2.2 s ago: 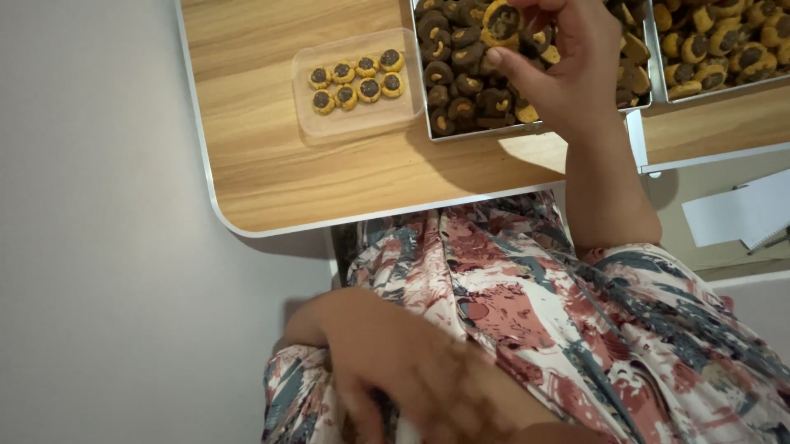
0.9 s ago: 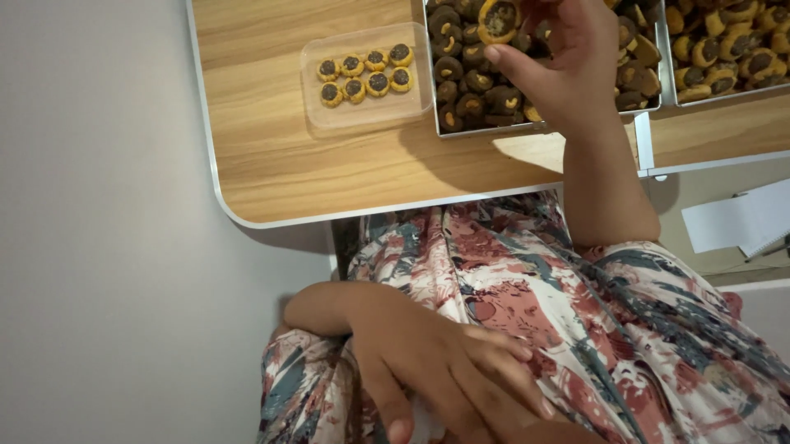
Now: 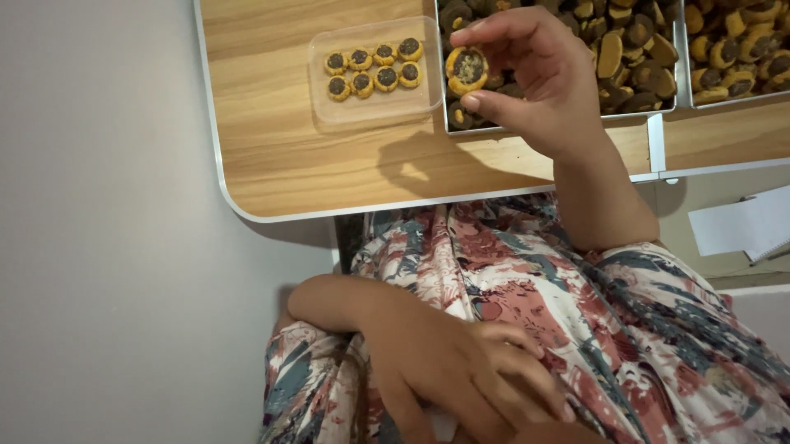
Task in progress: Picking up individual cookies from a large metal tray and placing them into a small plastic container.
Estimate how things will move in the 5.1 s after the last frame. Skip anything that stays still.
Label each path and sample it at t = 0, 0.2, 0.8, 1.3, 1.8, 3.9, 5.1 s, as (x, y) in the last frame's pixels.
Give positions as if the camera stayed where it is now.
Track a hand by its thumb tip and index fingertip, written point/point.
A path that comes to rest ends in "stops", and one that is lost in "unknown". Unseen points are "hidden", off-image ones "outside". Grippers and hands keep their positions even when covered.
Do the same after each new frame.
round yellow cookie with chocolate center: (467, 69) (453, 72) (437, 62) (378, 76) (379, 83) (385, 75) (385, 75)
left hand: outside outside (375, 352)/(448, 336) (338, 166)/(366, 158) (372, 120)/(353, 91) (346, 125)/(320, 88) (349, 120)/(323, 80)
right hand: (463, 93)/(478, 40) (458, 94)/(469, 39) (449, 82)/(450, 34) (404, 85)/(385, 73) (406, 96)/(390, 90) unknown

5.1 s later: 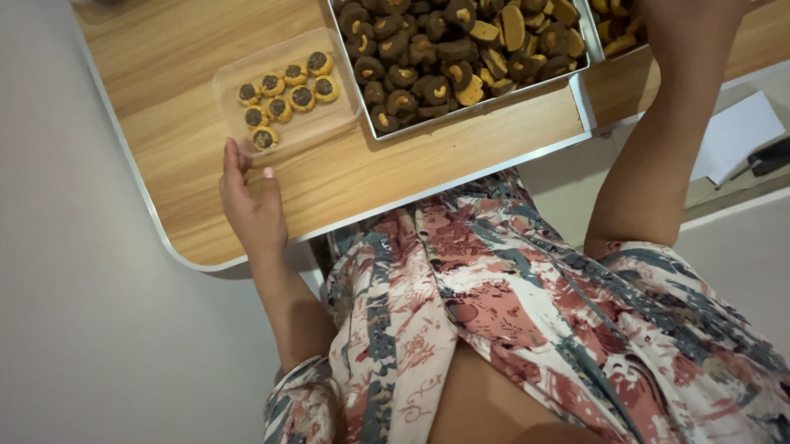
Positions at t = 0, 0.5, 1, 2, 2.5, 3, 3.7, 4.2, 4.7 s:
round yellow cookie with chocolate center: hidden hidden (357, 28) (299, 93) (289, 96) (275, 118) (296, 123) (301, 124) (303, 123)
left hand: (270, 173)/(227, 144) (274, 174)/(231, 145) (285, 173)/(248, 144) (290, 174)/(251, 146) (289, 173)/(249, 145) (288, 171)/(253, 143) (309, 161)/(281, 136) (303, 151)/(275, 121) (304, 152)/(274, 122)

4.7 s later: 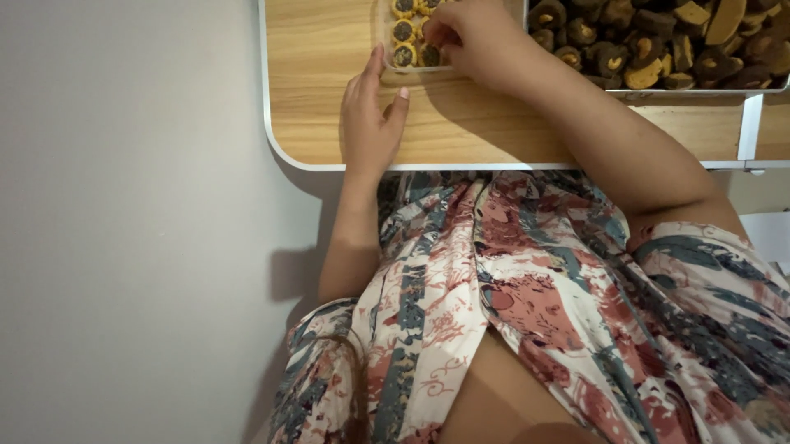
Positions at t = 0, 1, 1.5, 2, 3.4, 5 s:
left hand: (404, 89)/(378, 45) (388, 95)/(362, 54) (378, 104)/(346, 61) (359, 100)/(326, 55) (367, 98)/(332, 53) (390, 103)/(356, 64)

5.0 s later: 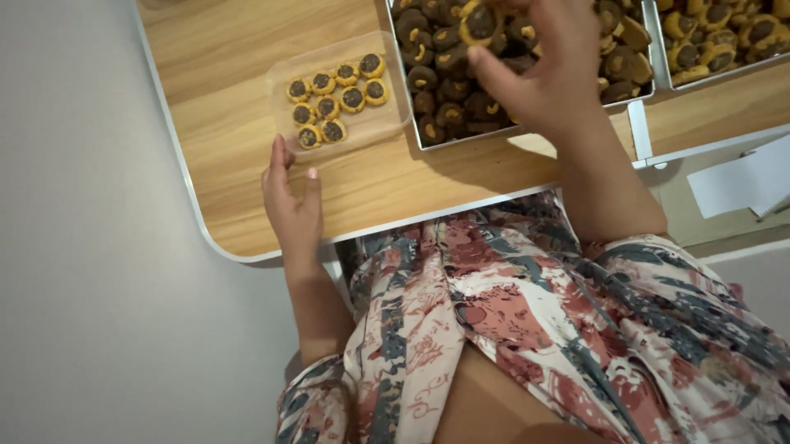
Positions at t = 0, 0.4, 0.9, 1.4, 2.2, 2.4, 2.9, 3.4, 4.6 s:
round yellow cookie with chocolate center: (480, 23) (414, 73) (419, 73) (424, 73) (393, 86) (374, 112) (361, 127) (360, 133) (341, 148)
left hand: (310, 169)/(277, 139) (313, 170)/(278, 139) (312, 167)/(274, 136) (308, 165)/(273, 134) (313, 158)/(276, 127) (316, 163)/(282, 130) (323, 171)/(293, 137) stops
right hand: (474, 39)/(492, 10) (430, 79)/(437, 44) (438, 71)/(454, 41) (438, 69)/(453, 37) (423, 74)/(434, 44) (401, 109)/(393, 76) (387, 122)/(364, 105) (383, 127)/(362, 117) unknown

